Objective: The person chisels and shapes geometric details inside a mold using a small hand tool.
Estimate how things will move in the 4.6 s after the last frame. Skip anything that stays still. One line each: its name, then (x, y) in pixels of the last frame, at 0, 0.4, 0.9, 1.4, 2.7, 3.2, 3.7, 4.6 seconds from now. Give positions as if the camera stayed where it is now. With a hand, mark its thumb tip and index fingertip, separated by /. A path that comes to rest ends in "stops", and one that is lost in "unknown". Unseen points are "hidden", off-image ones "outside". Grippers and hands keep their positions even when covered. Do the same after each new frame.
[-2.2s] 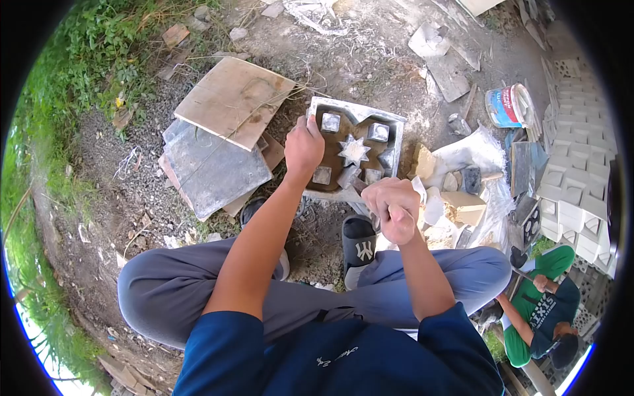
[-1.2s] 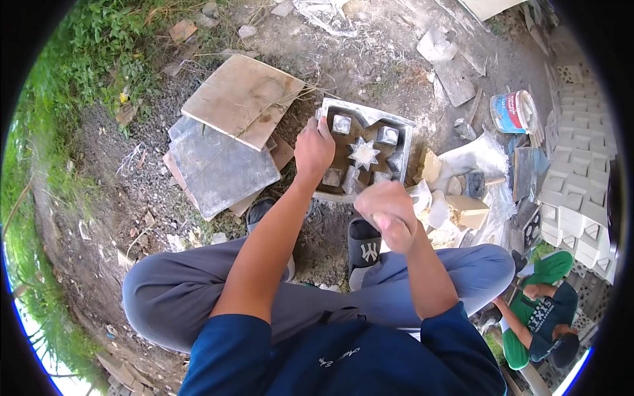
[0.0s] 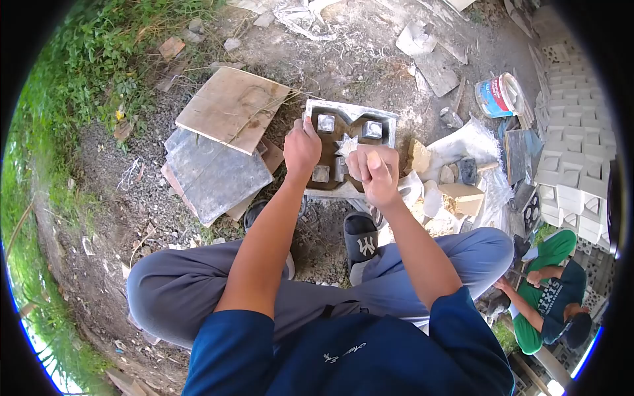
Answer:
small metal hammer: (345, 169) (346, 175) (349, 180) (350, 172) (345, 172) (352, 174) (354, 172) (336, 135)
right hand: (371, 152)/(367, 176) (369, 157)/(373, 180) (367, 178)/(373, 197) (375, 156)/(376, 181) (353, 152)/(360, 177) (365, 156)/(369, 184) (372, 150)/(369, 178) (378, 97)/(365, 141)

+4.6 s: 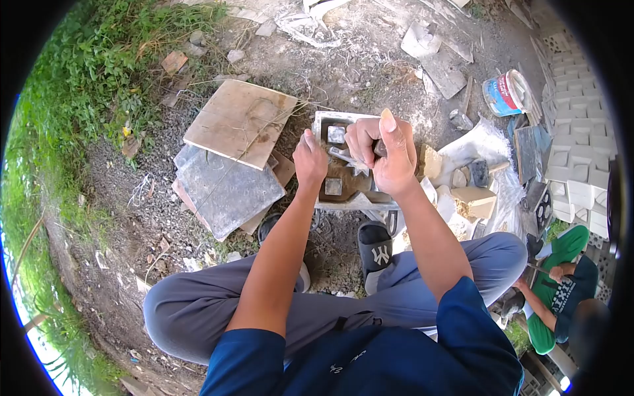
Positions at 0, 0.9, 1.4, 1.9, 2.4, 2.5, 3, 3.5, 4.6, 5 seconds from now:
small metal hammer: (349, 156) (360, 131) (357, 126) (356, 143) (354, 143) (371, 145) (367, 140) (347, 156) (346, 156) (352, 137)
right hand: (391, 118)/(378, 159) (319, 110)/(327, 137) (318, 104)/(335, 139) (317, 127)/(335, 153) (323, 127)/(346, 151) (326, 126)/(342, 152) (332, 117)/(340, 145) (332, 134)/(345, 154) (333, 126)/(338, 145) (316, 131)/(318, 137)

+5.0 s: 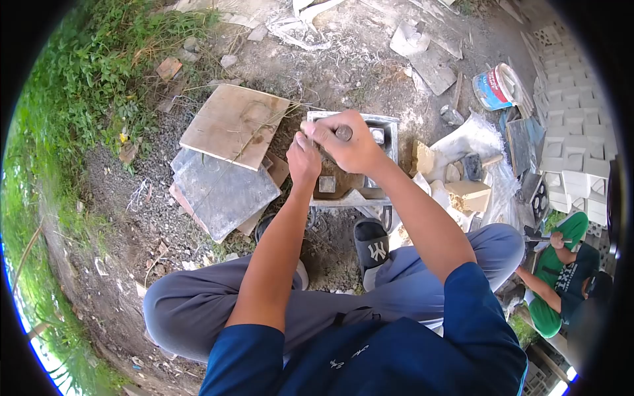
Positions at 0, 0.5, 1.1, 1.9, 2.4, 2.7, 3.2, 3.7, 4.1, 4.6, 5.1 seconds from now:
small metal hammer: (342, 133) (335, 134) (348, 142) (355, 129) (358, 123) (363, 123) (350, 130) (344, 136) (337, 136) (346, 124) (344, 124)
right hand: (306, 128)/(309, 135) (298, 125)/(311, 143) (362, 86)/(362, 128) (389, 94)/(362, 115) (404, 96)/(384, 107) (402, 91)/(383, 101) (379, 104)/(363, 113) (357, 98)/(347, 124) (351, 98)/(344, 119) (332, 130)/(335, 135) (325, 127)/(329, 132)

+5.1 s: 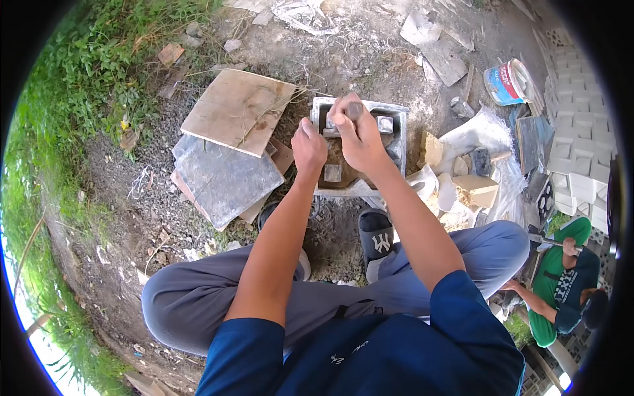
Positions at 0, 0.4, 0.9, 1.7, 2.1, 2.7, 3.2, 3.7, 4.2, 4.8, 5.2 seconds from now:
small metal hammer: (353, 112) (357, 108) (349, 102) (349, 114) (352, 120) (355, 133) (352, 120) (368, 118) (349, 118) (345, 112) (356, 122)
right hand: (332, 114)/(337, 120) (327, 109)/(334, 118) (328, 107)/(338, 114) (337, 123)/(338, 121) (338, 136)/(334, 130) (345, 144)/(342, 130) (344, 128)/(343, 123) (356, 121)/(360, 116) (341, 118)/(351, 105) (337, 115)/(344, 108) (337, 127)/(351, 117)

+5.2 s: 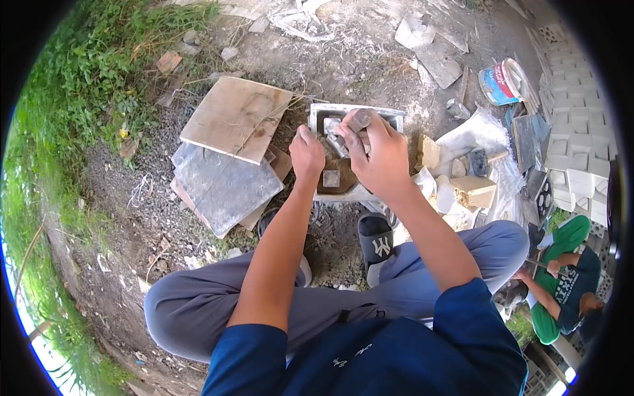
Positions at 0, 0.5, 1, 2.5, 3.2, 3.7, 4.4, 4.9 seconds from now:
small metal hammer: (353, 127) (356, 132) (360, 141) (345, 154) (354, 146) (358, 147) (350, 160) (347, 157)
left hand: (302, 128)/(309, 136) (303, 126)/(311, 134) (307, 122)/(316, 120) (307, 124)/(312, 118) stops
right hand: (335, 133)/(348, 122) (339, 134)/(355, 126) (347, 140)/(358, 139) (343, 152)/(350, 149) (348, 147)/(354, 138) (361, 149)/(359, 139) (358, 158)/(359, 140) (342, 165)/(343, 147)

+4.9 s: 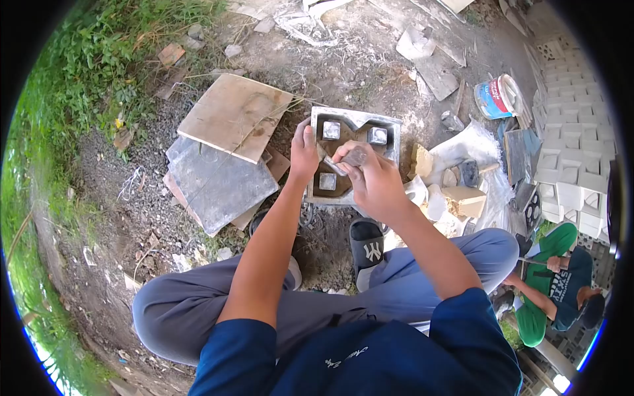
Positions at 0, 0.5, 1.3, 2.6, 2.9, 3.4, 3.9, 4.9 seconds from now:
small metal hammer: (349, 159) (344, 156) (354, 149) (327, 163) (325, 162) (352, 160) (434, 166) (420, 155)
left hand: (308, 125)/(314, 118) (307, 125)/(313, 119) (308, 124)/(315, 119) (320, 124)/(314, 112) (319, 122)/(314, 111) (308, 130)/(308, 123) (332, 142)/(325, 132) (359, 165)/(340, 142)
right hand: (344, 166)/(346, 149) (345, 157)/(342, 146) (349, 149)/(352, 144) (365, 185)/(352, 195) (363, 185)/(349, 197) (387, 144)/(351, 156) (495, 136)/(465, 160) (442, 129)/(421, 157)

